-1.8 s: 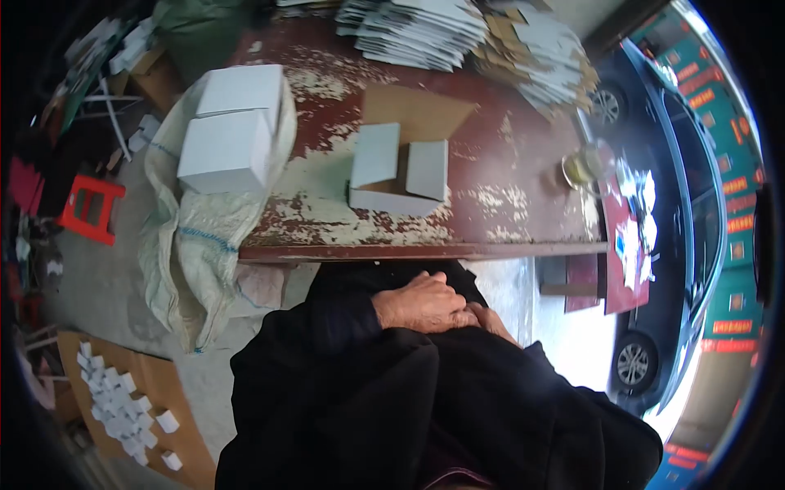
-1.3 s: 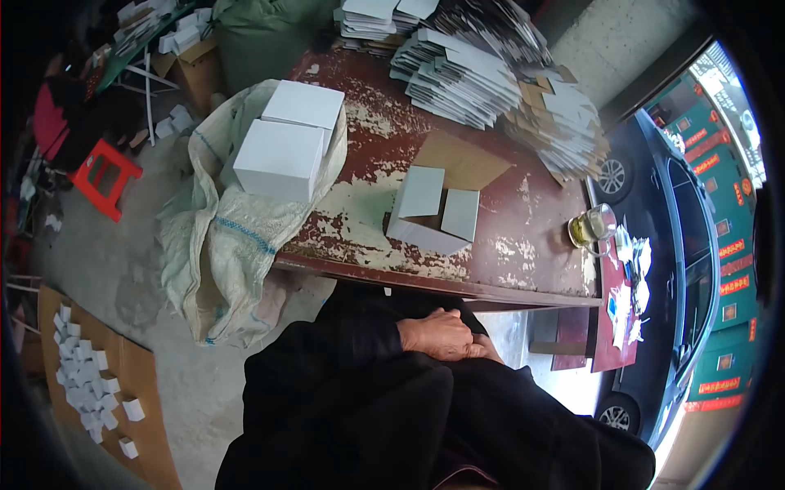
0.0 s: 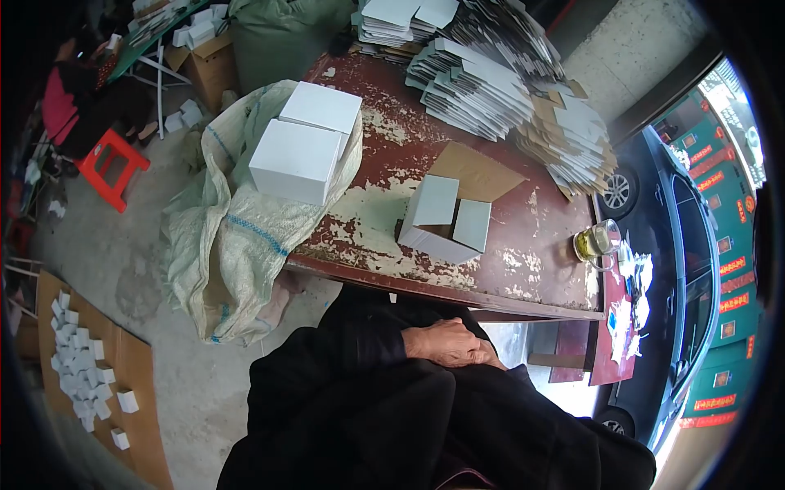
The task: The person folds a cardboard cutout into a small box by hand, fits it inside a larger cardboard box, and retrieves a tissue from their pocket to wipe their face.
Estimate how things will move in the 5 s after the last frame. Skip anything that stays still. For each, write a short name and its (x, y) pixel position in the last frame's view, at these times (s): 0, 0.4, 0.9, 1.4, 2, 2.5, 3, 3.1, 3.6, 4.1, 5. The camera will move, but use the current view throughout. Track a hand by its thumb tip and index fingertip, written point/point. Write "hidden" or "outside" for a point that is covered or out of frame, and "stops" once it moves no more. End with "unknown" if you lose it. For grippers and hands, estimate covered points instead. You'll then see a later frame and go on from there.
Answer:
white paper tissue: hidden hidden hidden hidden hidden (472, 347) (513, 337) (515, 333) (514, 291) hidden hidden
left hand: (483, 358)/(460, 356) (473, 331)/(464, 332) (465, 338)/(460, 333) (456, 338)/(469, 321) (455, 339)/(470, 324) (457, 336)/(458, 331) (473, 340)/(479, 328) (490, 333)/(497, 322) (504, 287)/(506, 281) (569, 313)/(595, 271) (533, 348)/(572, 333)
right hand: (455, 353)/(448, 356) (458, 351)/(453, 350) (475, 367)/(475, 359) (454, 350)/(454, 343) (455, 345)/(455, 340) (479, 364)/(477, 360) (531, 318)/(527, 320) (532, 311)/(529, 312) (529, 299)/(513, 295) (551, 277)/(530, 270) (539, 242)/(522, 231)

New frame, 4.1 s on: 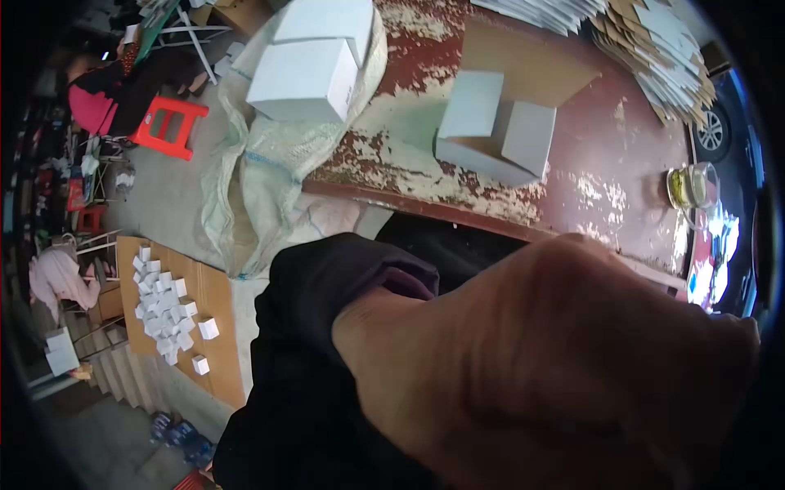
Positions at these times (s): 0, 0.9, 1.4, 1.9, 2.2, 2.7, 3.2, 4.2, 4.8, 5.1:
white paper tissue: hidden hidden hidden hidden hidden hidden hidden (571, 206) (564, 285) (570, 304)
left hand: (615, 362)/(692, 311) (552, 374)/(609, 390) (442, 328)/(471, 346) (259, 410)/(254, 426) (318, 380)/(326, 387) (341, 369)/(349, 358) (463, 313)/(488, 269) (554, 203)/(564, 190) (561, 270)/(582, 265) (561, 289)/(575, 291)
right hand: (625, 245)/(596, 224) (619, 177)/(596, 155) (610, 188)/(587, 163) (623, 241)/(607, 216) (608, 241)/(590, 218) (575, 215)/(555, 195) (585, 230)/(560, 205) (622, 238)/(593, 186) (601, 276)/(585, 245) (595, 305)/(585, 283)

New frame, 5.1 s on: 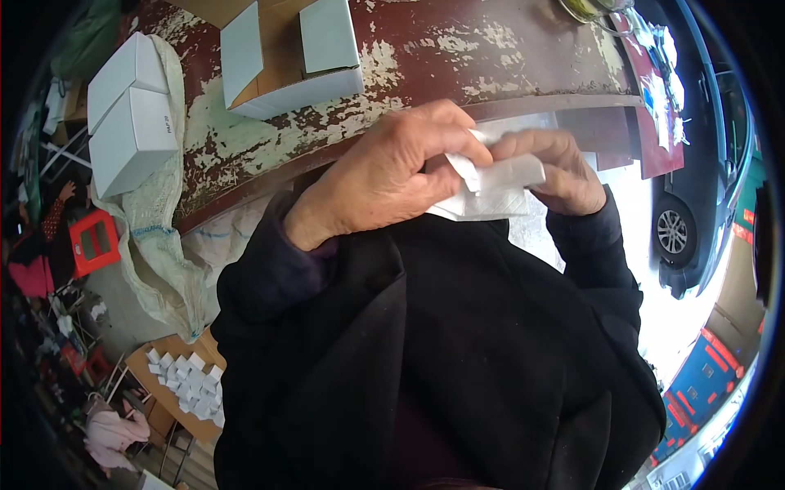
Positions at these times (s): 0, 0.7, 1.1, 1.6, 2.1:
white paper tissue: (493, 184) (490, 222) (473, 206) hidden hidden
left hand: (463, 174)/(485, 168) (461, 180)/(468, 178) (464, 177)/(455, 178) (472, 176)/(461, 179) (458, 185)/(454, 187)
right hand: (532, 168)/(504, 148) (502, 232)/(489, 234) (485, 221)/(491, 216) (485, 198)/(493, 182) (495, 209)/(484, 187)

